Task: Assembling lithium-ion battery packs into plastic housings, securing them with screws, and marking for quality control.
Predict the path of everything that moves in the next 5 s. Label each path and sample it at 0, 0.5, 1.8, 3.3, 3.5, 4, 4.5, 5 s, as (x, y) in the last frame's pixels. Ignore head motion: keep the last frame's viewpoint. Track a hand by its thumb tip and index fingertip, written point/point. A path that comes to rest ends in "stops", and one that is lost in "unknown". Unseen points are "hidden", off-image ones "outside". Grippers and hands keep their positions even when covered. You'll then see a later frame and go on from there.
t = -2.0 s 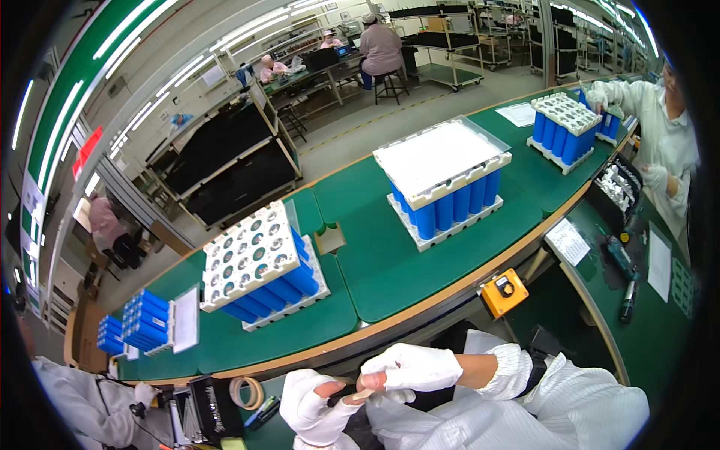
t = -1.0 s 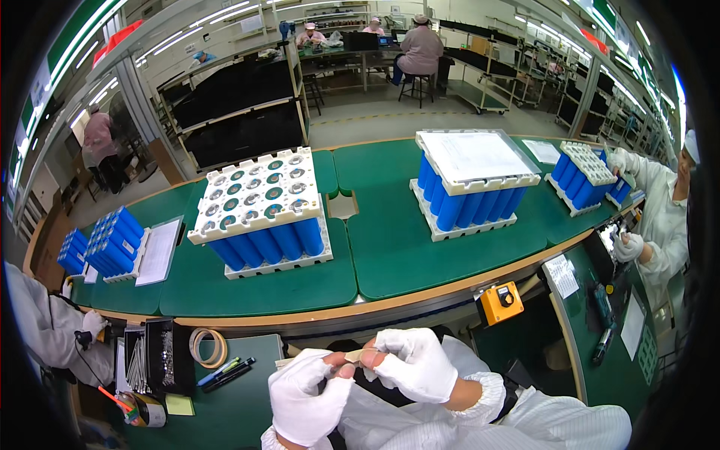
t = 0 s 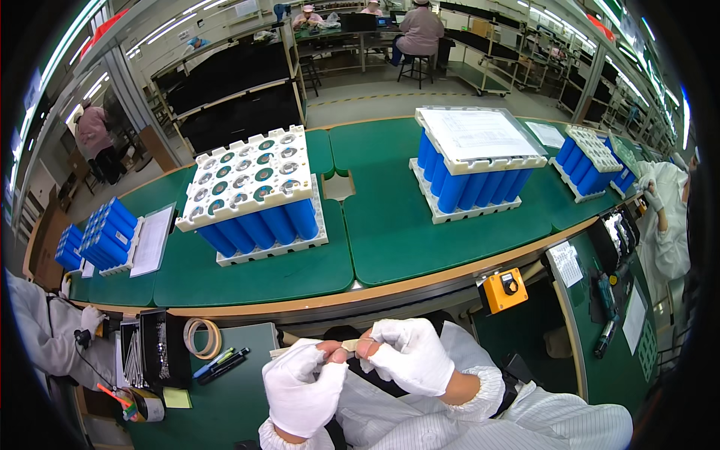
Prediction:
strip of beige masking tape: (350, 344) (350, 343) (345, 356) (400, 374) (394, 403) (378, 397) (375, 396) (367, 389)
left hand: (341, 356)/(336, 350) (338, 353)/(334, 351) (348, 366)/(341, 356) (320, 429)/(313, 440) (353, 401)/(352, 395) (352, 395)/(360, 391) (364, 400)/(368, 401) (358, 394)/(362, 395)
right hand: (355, 345)/(356, 352) (358, 344)/(357, 351) (352, 357)/(352, 359) (401, 360)/(395, 354) (398, 380)/(384, 384) (387, 383)/(376, 376) (387, 380)/(370, 376) (385, 374)/(367, 370)

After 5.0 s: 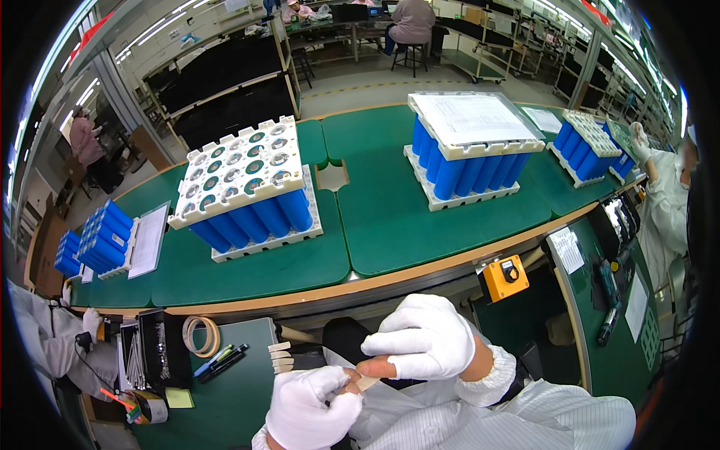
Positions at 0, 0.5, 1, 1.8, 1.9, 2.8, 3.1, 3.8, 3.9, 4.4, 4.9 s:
strip of beige masking tape: (366, 382) (368, 371) (366, 371) (371, 355) (370, 355) (369, 356) (365, 360) (366, 389) (345, 387) (365, 384) (391, 343)
left hand: (356, 388)/(361, 389) (344, 380)/(352, 371) (356, 377)/(357, 374) (352, 366)/(353, 362) (351, 366)/(353, 363) (357, 370)/(356, 365) (346, 367)/(344, 367) (341, 396)/(351, 394) (339, 394)/(346, 391) (359, 383)/(362, 381) (353, 375)/(356, 371)
right hand: (383, 367)/(364, 363) (382, 359)/(366, 353) (380, 359)/(369, 353) (386, 345)/(376, 338) (386, 345)/(376, 338) (383, 345)/(372, 340) (381, 350)/(372, 342) (381, 374)/(365, 369) (380, 379)/(370, 345) (368, 382)/(361, 374) (390, 350)/(395, 339)

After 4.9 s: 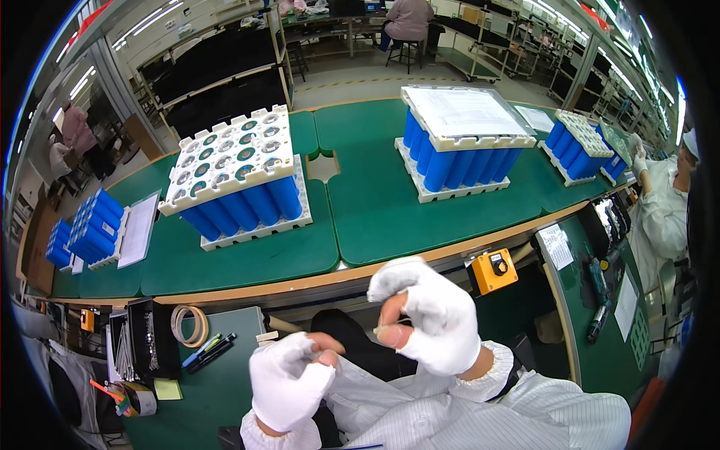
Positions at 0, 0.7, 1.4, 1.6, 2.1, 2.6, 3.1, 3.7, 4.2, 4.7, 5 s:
strip of beige masking tape: (378, 331) (342, 332) (350, 347) (354, 349) (348, 355) (341, 355) (352, 340) (325, 335) (247, 258) hidden hidden
left hand: (340, 364)/(343, 360) (338, 342)/(333, 332) (345, 352)/(333, 347) (347, 354)/(342, 351) (338, 361)/(340, 357) (335, 366)/(326, 359) (338, 345)/(331, 328) (317, 335)/(312, 333) (243, 274)/(243, 273) (212, 224)/(183, 197) (220, 216)/(190, 193)
right hand: (378, 338)/(383, 327) (346, 336)/(346, 323) (350, 352)/(341, 343) (354, 355)/(345, 343) (351, 354)/(344, 341) (352, 341)/(354, 337) (353, 331)/(351, 327) (334, 342)/(321, 325) (259, 254)/(262, 249) (236, 216)/(240, 212) (234, 209)/(239, 207)

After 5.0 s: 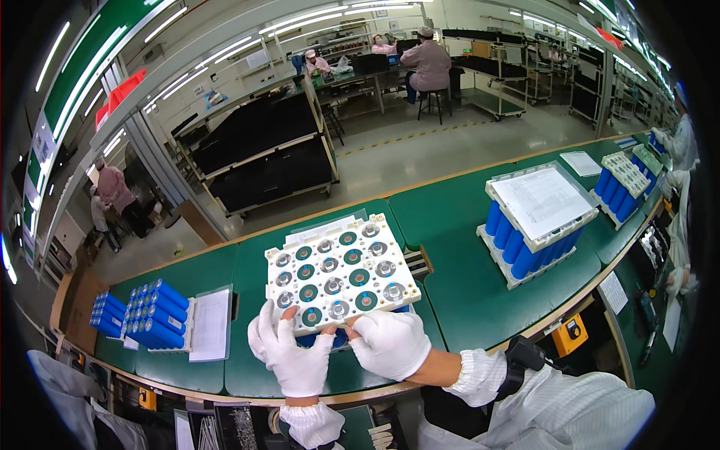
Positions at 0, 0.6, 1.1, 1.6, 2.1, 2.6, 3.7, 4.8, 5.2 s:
black marker pen: (314, 446) (314, 446) (314, 446) (314, 446) (208, 430) (213, 438) (368, 413) (359, 288) (357, 293)
left hand: (328, 333)/(294, 314) (331, 328)/(303, 312) (291, 346)/(274, 331) (195, 436)/(190, 434) (216, 433)/(213, 428) (227, 440)/(222, 436) (330, 432)/(340, 433) (300, 354)/(298, 360) (291, 355)/(291, 353)
right hand: (352, 332)/(358, 330) (349, 329)/(360, 310) (355, 319)/(363, 309) (380, 299)/(385, 292) (371, 387)/(371, 384) (391, 402)/(392, 399) (332, 441)/(338, 430) (316, 298)/(321, 293) (315, 298)/(319, 290)

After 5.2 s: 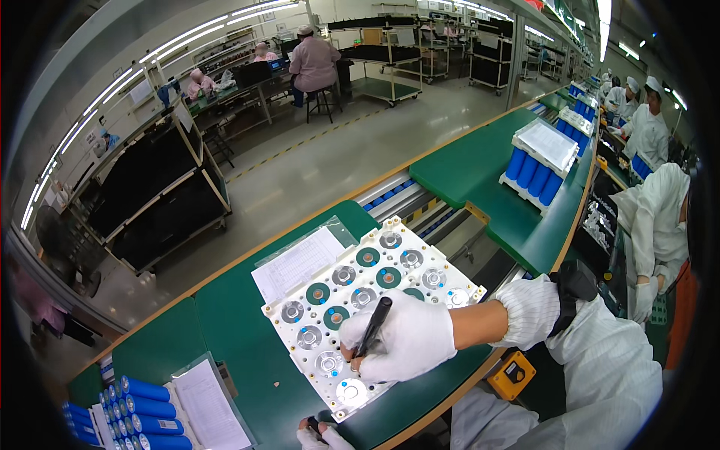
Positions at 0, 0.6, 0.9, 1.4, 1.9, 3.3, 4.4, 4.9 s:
blue battery pack with white holders: (367, 315) (367, 315) (367, 315) (370, 339) (391, 363) (388, 357) stops
black marker pen: (371, 328) (430, 294) (400, 228) (385, 255) (424, 261) (393, 250) (451, 253) (471, 320)
left hand: (322, 425)/(318, 422) (312, 429)/(313, 424) (368, 398)/(347, 394) (371, 406)/(350, 389) (352, 434)/(337, 422) (278, 358)/(275, 365) (268, 358)/(263, 362) unknown
right hand: (357, 366)/(355, 354) (391, 286)/(377, 259) (376, 237)/(373, 214) (366, 268)/(365, 252) (391, 273)/(382, 254) (375, 296)/(372, 292) (445, 307)/(438, 298) (462, 353)/(456, 345)

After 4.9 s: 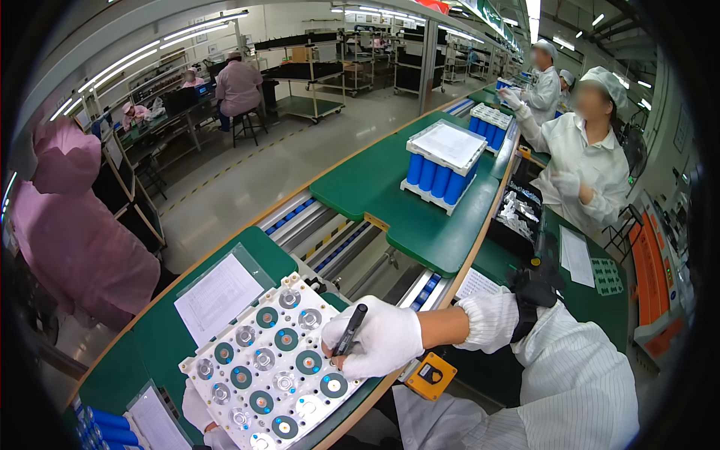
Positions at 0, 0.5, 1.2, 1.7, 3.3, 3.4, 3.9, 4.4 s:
black marker pen: (349, 331) (351, 334) (296, 382) (282, 406) outside outside outside hidden
right hand: (341, 363)/(335, 355) (341, 363)/(334, 356) (282, 415)/(274, 404) (277, 427)/(267, 414) outside outside outside outside

